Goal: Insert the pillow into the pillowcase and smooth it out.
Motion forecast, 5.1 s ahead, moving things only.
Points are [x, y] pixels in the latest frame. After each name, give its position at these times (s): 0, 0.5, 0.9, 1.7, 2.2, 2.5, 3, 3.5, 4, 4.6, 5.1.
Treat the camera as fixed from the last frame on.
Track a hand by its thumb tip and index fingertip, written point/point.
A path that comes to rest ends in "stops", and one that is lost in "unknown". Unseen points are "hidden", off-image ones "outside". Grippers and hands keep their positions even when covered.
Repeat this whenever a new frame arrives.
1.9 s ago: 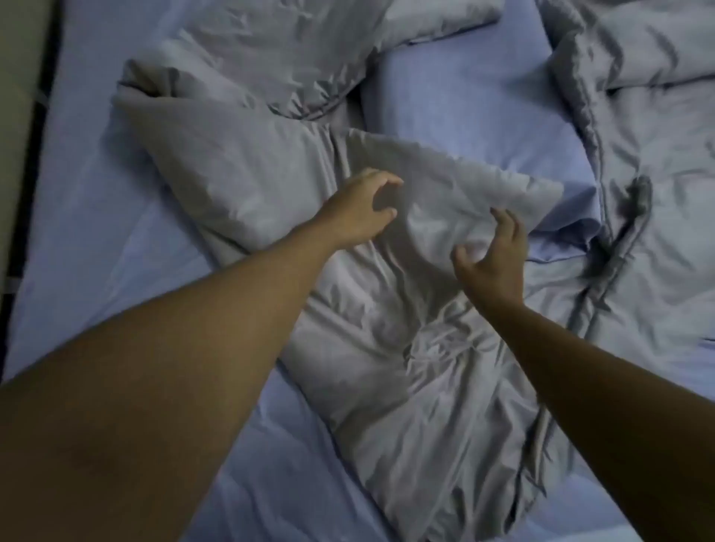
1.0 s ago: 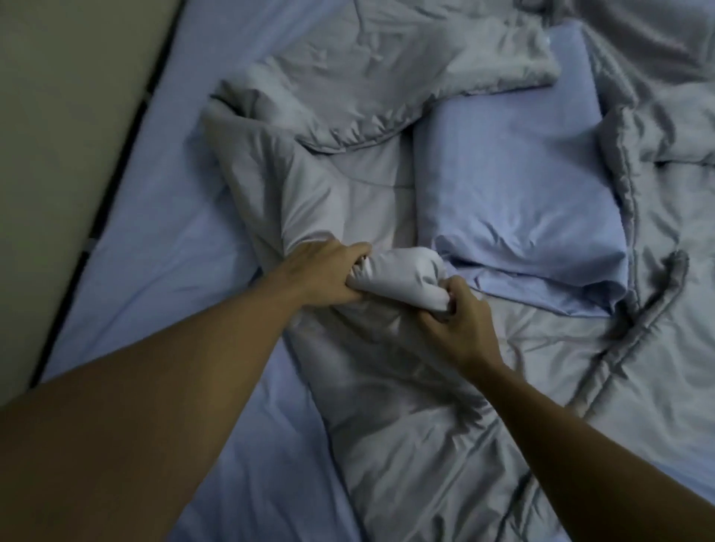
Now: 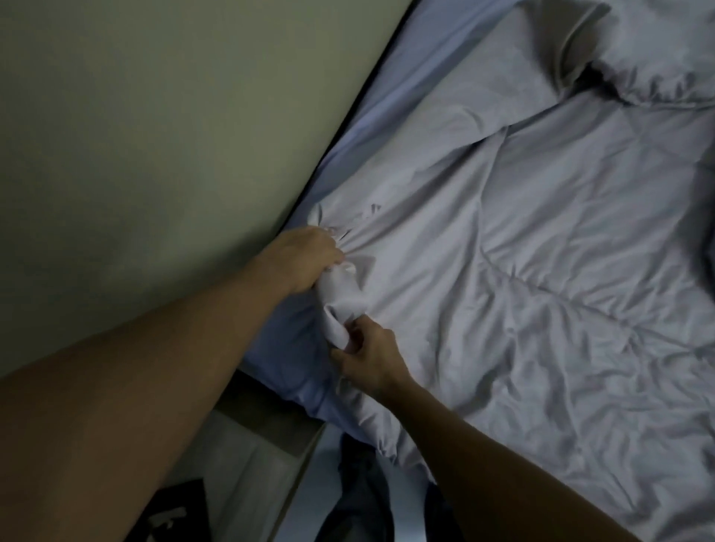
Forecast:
gray quilted comforter: [547, 257] [506, 279] [507, 282] [605, 269] [605, 269] [605, 269] [605, 269] [605, 269] outside outside outside
left hand: [326, 271]/[329, 265] [305, 305]/[291, 290] [298, 330]/[287, 320] [539, 440]/[527, 432] outside outside outside outside outside outside outside
right hand: [333, 345]/[344, 335] [335, 351]/[334, 338] [367, 377]/[387, 322] [601, 457]/[586, 435] outside outside outside outside outside outside outside

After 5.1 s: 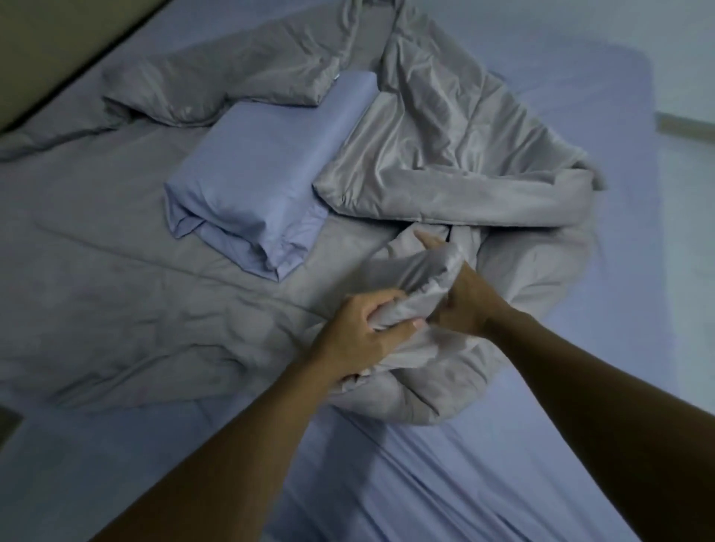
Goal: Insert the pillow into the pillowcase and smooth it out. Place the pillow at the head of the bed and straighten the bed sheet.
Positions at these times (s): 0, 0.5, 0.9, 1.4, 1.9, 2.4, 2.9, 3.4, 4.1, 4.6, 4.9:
gray quilted comforter: [335, 235] [339, 252] [342, 264] [392, 319] [404, 339] [410, 364] [415, 370] [342, 255] stops
left hand: [421, 318]/[412, 316] [412, 439]/[407, 401] [409, 448]/[427, 400] outside outside outside outside/[668, 534] outside/[707, 475] outside outside outside
right hand: [415, 303]/[405, 269] [501, 380]/[484, 355] [595, 444]/[620, 439] outside/[707, 511] outside outside outside outside outside outside outside

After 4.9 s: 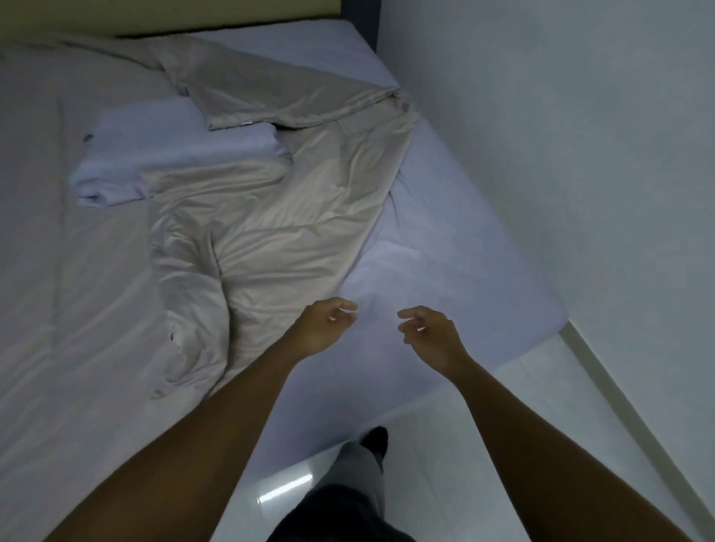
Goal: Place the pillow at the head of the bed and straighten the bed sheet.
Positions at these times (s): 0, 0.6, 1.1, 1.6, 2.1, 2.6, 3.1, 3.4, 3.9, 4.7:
gray quilted comforter: [168, 224] [168, 224] [168, 224] [240, 258] [226, 264] [225, 255] [272, 257] [317, 258] [375, 275] [381, 277]
left hand: [352, 317]/[357, 311] [344, 233]/[347, 229] [263, 207]/[264, 201] [221, 248]/[181, 250] [285, 242]/[275, 261] [331, 242]/[307, 242] [446, 247]/[411, 242] [497, 255]/[466, 263] [575, 310]/[533, 298] [522, 310]/[511, 284]
right hand: [408, 326]/[398, 320] [398, 247]/[389, 244] [311, 195]/[301, 194] [273, 196]/[265, 173] [282, 217]/[283, 206] [335, 215]/[329, 213] [459, 236]/[448, 229] [523, 262]/[509, 255] [576, 300]/[581, 294] [548, 294]/[537, 275]

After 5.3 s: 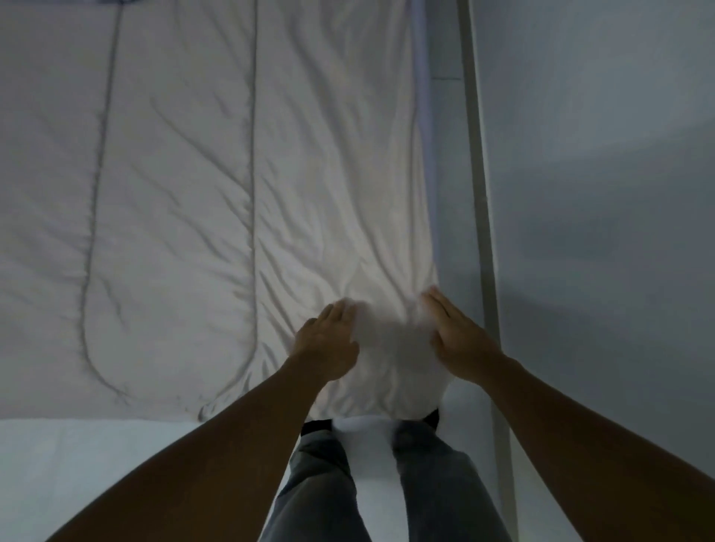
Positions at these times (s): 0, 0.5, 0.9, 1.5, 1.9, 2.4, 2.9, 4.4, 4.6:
gray quilted comforter: [223, 201] [223, 201] [223, 201] [223, 201] [223, 201] [223, 201] [223, 201] outside outside
left hand: [358, 338]/[353, 297] [526, 178]/[504, 161] [551, 6]/[526, 4] outside outside outside outside outside outside
right hand: [437, 326]/[429, 291] [575, 171]/[543, 168] [591, 0]/[560, 6] outside outside outside outside outside outside

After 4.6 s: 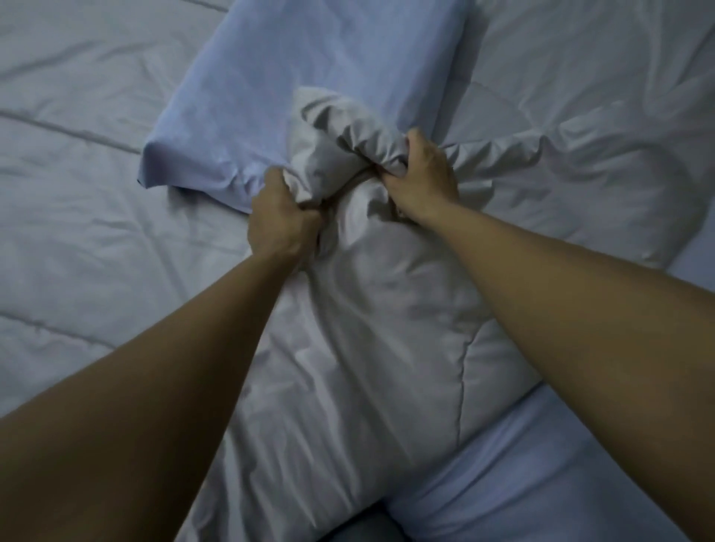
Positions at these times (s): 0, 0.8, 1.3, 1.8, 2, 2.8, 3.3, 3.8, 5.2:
gray quilted comforter: [335, 257] [219, 296] [349, 399] outside outside [585, 536] outside outside outside
left hand: [316, 206]/[292, 185] outside/[426, 506] outside outside outside outside outside outside outside
right hand: [381, 163]/[403, 154] [546, 481]/[564, 424] outside outside outside outside outside outside outside

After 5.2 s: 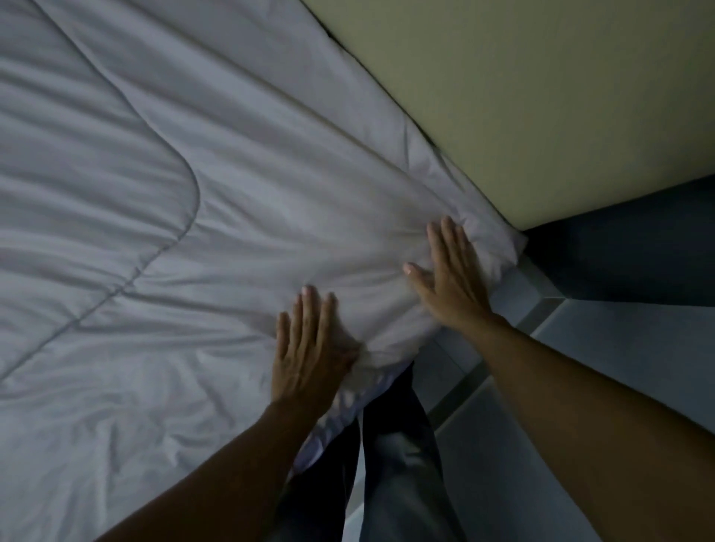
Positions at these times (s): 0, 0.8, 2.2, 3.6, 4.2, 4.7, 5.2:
gray quilted comforter: [212, 235] [156, 228] [156, 228] [156, 228] [156, 228] [156, 228] outside
left hand: [354, 353]/[325, 302] [331, 333]/[307, 282] outside outside outside outside outside
right hand: [408, 269]/[433, 226] [387, 290]/[388, 241] outside outside outside outside outside

